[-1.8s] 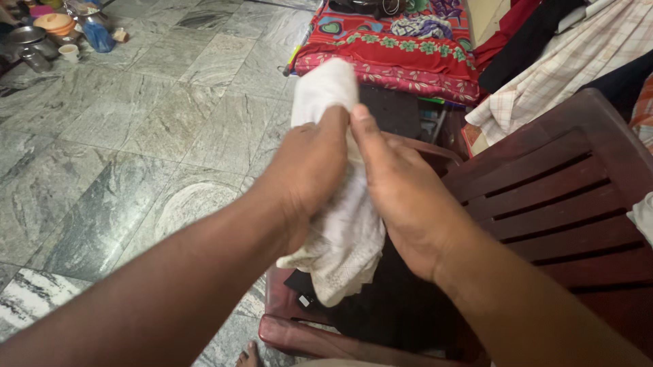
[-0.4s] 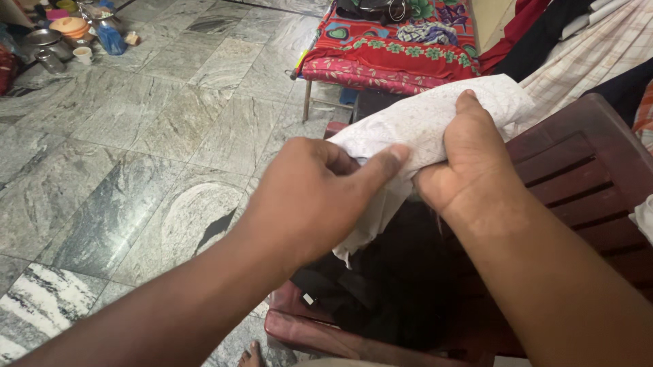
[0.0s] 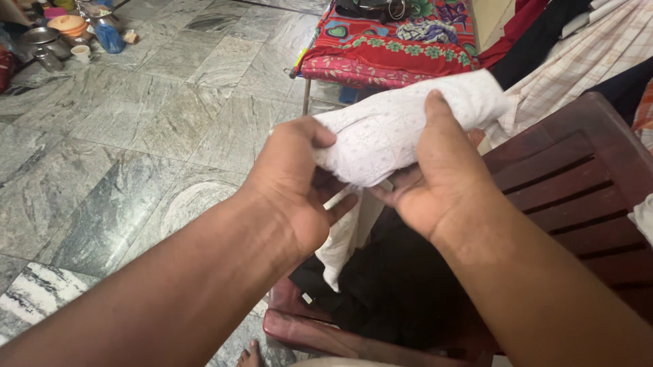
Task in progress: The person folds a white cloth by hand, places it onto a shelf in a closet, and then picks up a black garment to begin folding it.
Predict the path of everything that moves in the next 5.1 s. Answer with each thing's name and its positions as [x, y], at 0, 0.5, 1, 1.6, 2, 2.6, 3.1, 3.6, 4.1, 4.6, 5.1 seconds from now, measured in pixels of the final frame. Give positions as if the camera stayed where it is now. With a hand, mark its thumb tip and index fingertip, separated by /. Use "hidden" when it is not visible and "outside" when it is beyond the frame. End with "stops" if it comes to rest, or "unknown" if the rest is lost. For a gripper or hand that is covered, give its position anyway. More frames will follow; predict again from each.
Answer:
white patterned cloth: [398, 133] [362, 165] [359, 166] [342, 176] [353, 158] [324, 194] [361, 152] [359, 151] [354, 163] [356, 176] [347, 197]
left hand: [333, 129]/[339, 134] [289, 149]/[274, 174] [389, 153]/[393, 178] [366, 136]/[366, 155] [381, 171]/[352, 131] [325, 76]/[278, 63] [386, 118]/[400, 151] [391, 152]/[380, 141] [386, 106]/[403, 134] [372, 70]/[388, 112] [351, 68]/[374, 106]
right hand: [438, 101]/[400, 117] [430, 120]/[364, 120] [420, 119]/[343, 127] [372, 131]/[350, 156] [368, 103]/[332, 124] [357, 122]/[334, 127] [412, 80]/[355, 85] [409, 100]/[369, 122] [400, 103]/[351, 135] [372, 105]/[341, 143] [375, 127]/[340, 146]

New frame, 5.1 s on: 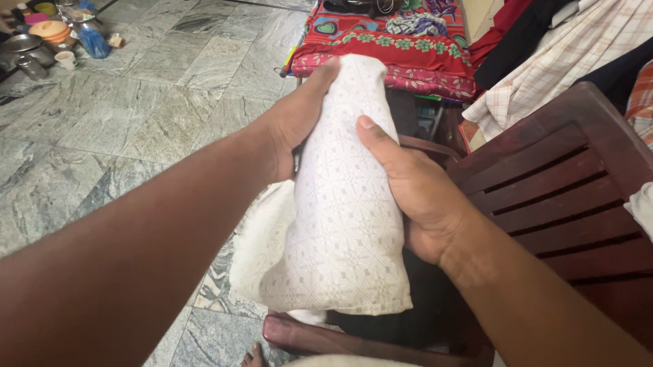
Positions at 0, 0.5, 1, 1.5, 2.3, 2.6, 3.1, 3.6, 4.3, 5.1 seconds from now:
white patterned cloth: [339, 194] [335, 197] [364, 169] [393, 136] [386, 127] [343, 147] [335, 171] [323, 203] [349, 165] [328, 168]
left hand: [338, 65]/[363, 102] [359, 44]/[332, 78] [360, 141]/[319, 109] [318, 199]/[326, 161] [283, 122]/[276, 134] [343, 77]/[382, 114] [355, 122]/[349, 112] [318, 66]/[324, 83] [332, 114]/[377, 149] [303, 76]/[320, 110]
right hand: [363, 122]/[330, 143] [342, 141]/[323, 148] [372, 114]/[351, 125] [437, 97]/[410, 95] [427, 74]/[394, 78] [388, 93]/[333, 107] [356, 109]/[353, 125] [328, 153]/[324, 149] [387, 97]/[347, 99] [320, 175]/[320, 165]

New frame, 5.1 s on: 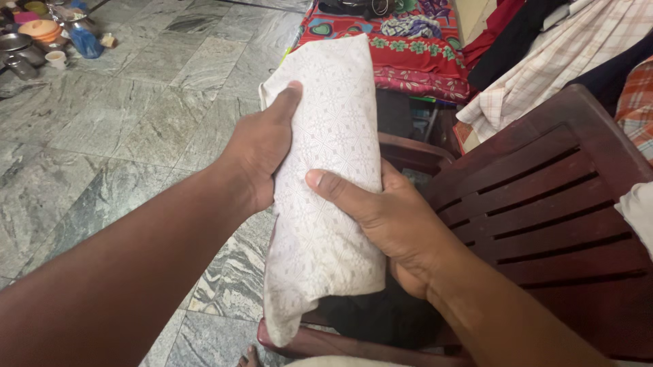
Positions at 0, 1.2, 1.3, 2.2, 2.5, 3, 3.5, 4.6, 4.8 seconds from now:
white patterned cloth: [326, 173] [380, 138] [382, 136] [379, 140] [382, 139] [378, 139] [386, 138] [377, 155] [351, 185]
left hand: [300, 81]/[318, 115] [369, 188]/[298, 211] [369, 223]/[311, 219] [264, 142]/[245, 141] [300, 149]/[298, 171] [304, 148]/[276, 139] [360, 161]/[317, 177] [326, 163]/[329, 178] [315, 138]/[290, 159]
right hand: [318, 181]/[318, 171] [388, 116]/[368, 111] [390, 110]/[371, 105] [400, 103]/[363, 101] [398, 108]/[370, 104] [399, 110]/[380, 102] [389, 116]/[378, 103] [388, 137]/[360, 135] [365, 159]/[337, 159]

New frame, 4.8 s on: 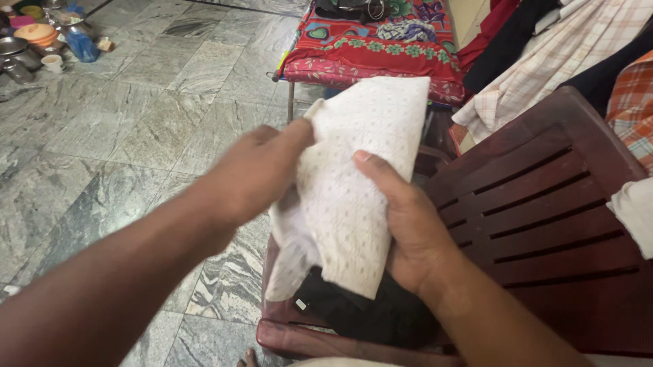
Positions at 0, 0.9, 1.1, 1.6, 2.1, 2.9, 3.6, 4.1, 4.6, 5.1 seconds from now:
white patterned cloth: [349, 183] [351, 180] [354, 177] [353, 209] [356, 222] [451, 254] [511, 332] outside outside outside
left hand: [313, 136]/[288, 158] [371, 166]/[327, 209] [368, 182]/[325, 186] [358, 163]/[357, 193] [376, 215]/[394, 180] [442, 178]/[427, 213] [584, 274]/[527, 280] outside outside outside
right hand: [363, 158]/[335, 158] [377, 152]/[338, 154] [404, 138]/[366, 132] [439, 160]/[404, 140] [538, 194]/[460, 190] [592, 306]/[541, 290] outside outside unknown

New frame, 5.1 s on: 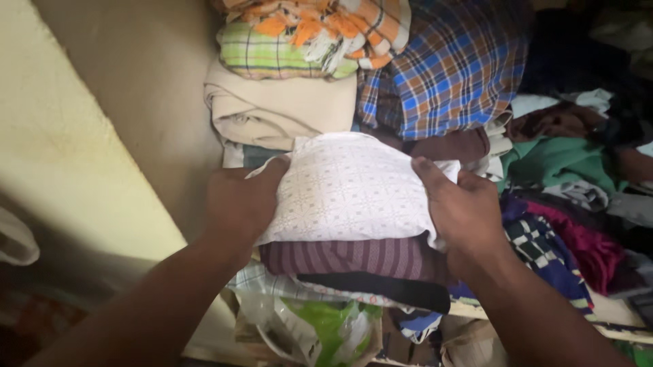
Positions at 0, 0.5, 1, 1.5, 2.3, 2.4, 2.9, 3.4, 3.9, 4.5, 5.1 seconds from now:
white patterned cloth: [349, 192] [363, 164] [359, 160] [352, 151] [352, 151] [352, 151] [352, 151] [352, 151] hidden hidden hidden
left hand: [286, 158]/[281, 178] [300, 125]/[285, 149] [370, 162]/[358, 127] [375, 160]/[348, 116] [355, 189]/[331, 136] [356, 191]/[327, 130] [335, 231]/[298, 152] outside/[162, 295] outside outside outside
right hand: [422, 160]/[422, 183] [440, 143]/[452, 156] [385, 149]/[385, 131] [404, 141]/[439, 130] [372, 179]/[384, 136] [370, 179]/[387, 133] [352, 223]/[374, 168] [300, 314]/[300, 261] outside outside outside

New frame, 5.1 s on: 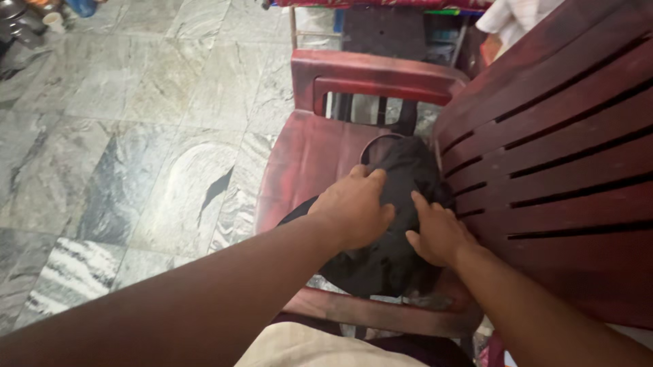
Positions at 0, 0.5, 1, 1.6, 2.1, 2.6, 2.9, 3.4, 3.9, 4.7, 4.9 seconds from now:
black garment: [386, 229] [392, 229] [377, 210] [365, 246] [334, 289] [339, 299] outside [216, 268] [251, 199] [115, 230] [143, 223]
left hand: [388, 211]/[377, 182] [374, 206]/[378, 132] [350, 119]/[355, 85] [331, 176]/[353, 175] [318, 136]/[325, 144] [242, 154]/[273, 131] [264, 122]/[317, 159] [282, 202]/[272, 183] [256, 148]/[273, 140] [267, 91]/[281, 89] [258, 93]/[274, 99]
right hand: [411, 236]/[417, 194] [397, 175]/[387, 164] [418, 185]/[430, 176] [392, 145]/[372, 142] [349, 203]/[316, 181] [456, 190]/[409, 190] [405, 216]/[373, 196] [389, 148]/[365, 136] [351, 260]/[376, 237] [320, 174]/[323, 167] [289, 135]/[284, 129]

